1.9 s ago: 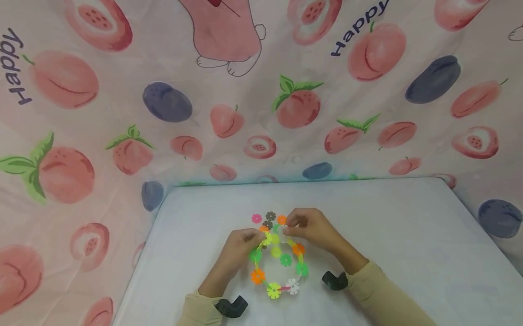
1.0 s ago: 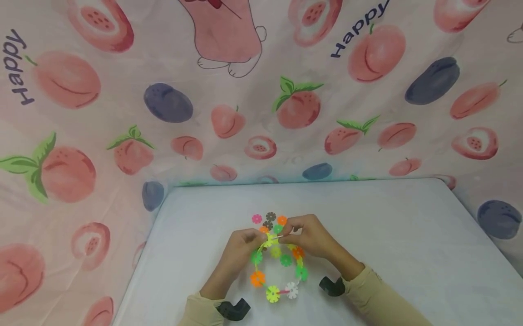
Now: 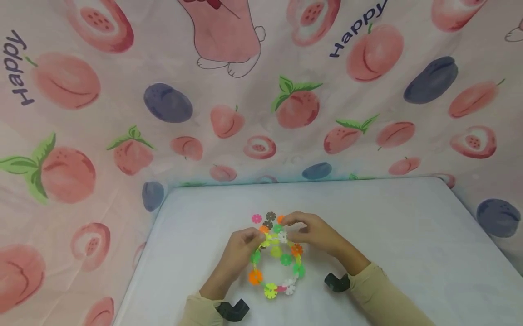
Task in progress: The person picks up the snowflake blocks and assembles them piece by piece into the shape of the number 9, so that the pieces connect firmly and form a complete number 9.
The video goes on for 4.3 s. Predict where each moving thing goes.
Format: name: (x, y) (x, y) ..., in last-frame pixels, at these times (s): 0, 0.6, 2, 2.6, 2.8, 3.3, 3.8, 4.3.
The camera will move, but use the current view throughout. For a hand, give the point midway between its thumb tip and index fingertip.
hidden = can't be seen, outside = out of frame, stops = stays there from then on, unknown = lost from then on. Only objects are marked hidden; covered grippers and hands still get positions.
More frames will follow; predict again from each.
multicolored snowflake block ring: (277, 264) (277, 265) (278, 265) (280, 261) (281, 261) (281, 246) (281, 242) (279, 238)
left hand: (268, 239) (265, 237) (267, 238) (269, 237) (269, 236) (275, 250) (274, 246) (275, 244)
right hand: (283, 232) (287, 235) (286, 236) (287, 233) (287, 231) (291, 219) (291, 215) (290, 212)

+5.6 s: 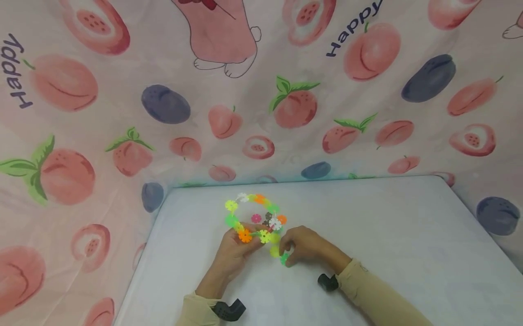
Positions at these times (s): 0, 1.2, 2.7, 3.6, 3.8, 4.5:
multicolored snowflake block ring: (253, 218) (243, 218) (242, 219) (242, 222) stops
green snowflake block: (284, 259) (277, 238) (269, 223) stops
left hand: (261, 237) (262, 227) (267, 223) (270, 230) stops
right hand: (285, 259) (281, 239) (275, 226) stops

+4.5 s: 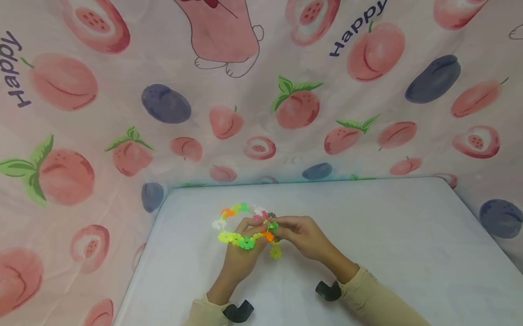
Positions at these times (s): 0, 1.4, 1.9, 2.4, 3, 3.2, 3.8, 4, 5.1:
multicolored snowflake block ring: (244, 225) (233, 225) (233, 226) (233, 226) (234, 226) (234, 226) (238, 228) (239, 229) (235, 232)
green snowflake block: (273, 225) (262, 225) stops
yellow snowflake block: (275, 253) (275, 253) (277, 254) (278, 248) (275, 237) (274, 236) (275, 233) stops
left hand: (272, 231) (261, 223) (262, 224) (263, 224) (264, 226) (265, 227) (271, 227) stops
right hand: (272, 228) (278, 251) (279, 253) (279, 249) (277, 236) (277, 235) (279, 233) (279, 233) (274, 235)

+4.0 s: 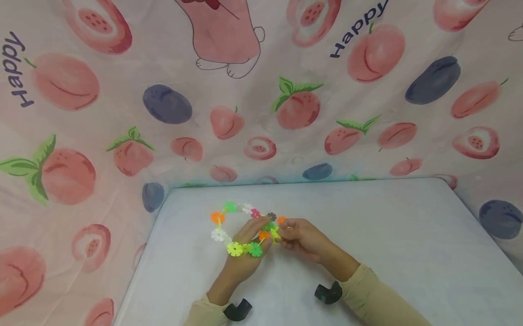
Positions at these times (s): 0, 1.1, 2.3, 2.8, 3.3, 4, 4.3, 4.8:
multicolored snowflake block ring: (239, 229) (236, 232) (227, 232) (228, 232) (227, 233) stops
green snowflake block: (269, 227) (265, 228) (255, 227) (255, 227) (253, 227) (253, 227) (252, 225) hidden
yellow snowflake block: (275, 233) (271, 233) (264, 232) stops
left hand: (274, 228) (272, 230) (263, 228) stops

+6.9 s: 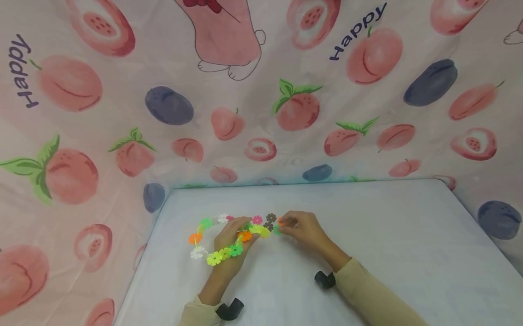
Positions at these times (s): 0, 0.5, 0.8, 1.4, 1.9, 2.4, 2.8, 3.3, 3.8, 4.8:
right hand: (280, 227) (279, 230) (280, 231) (280, 233) (277, 234) (276, 235) (277, 238) (277, 239) (277, 237) (276, 235)

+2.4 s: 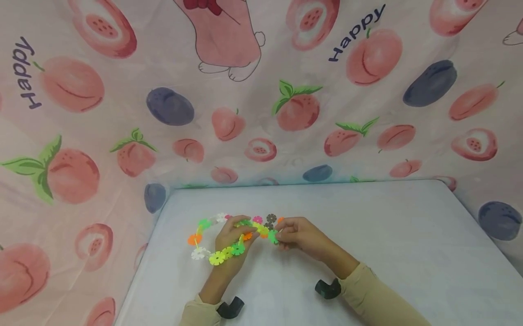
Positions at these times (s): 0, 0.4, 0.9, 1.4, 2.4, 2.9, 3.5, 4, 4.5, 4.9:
right hand: (275, 236) (277, 238) (277, 239) (276, 237) (275, 235) (279, 233) (285, 221) (284, 222) (287, 225) (287, 225)

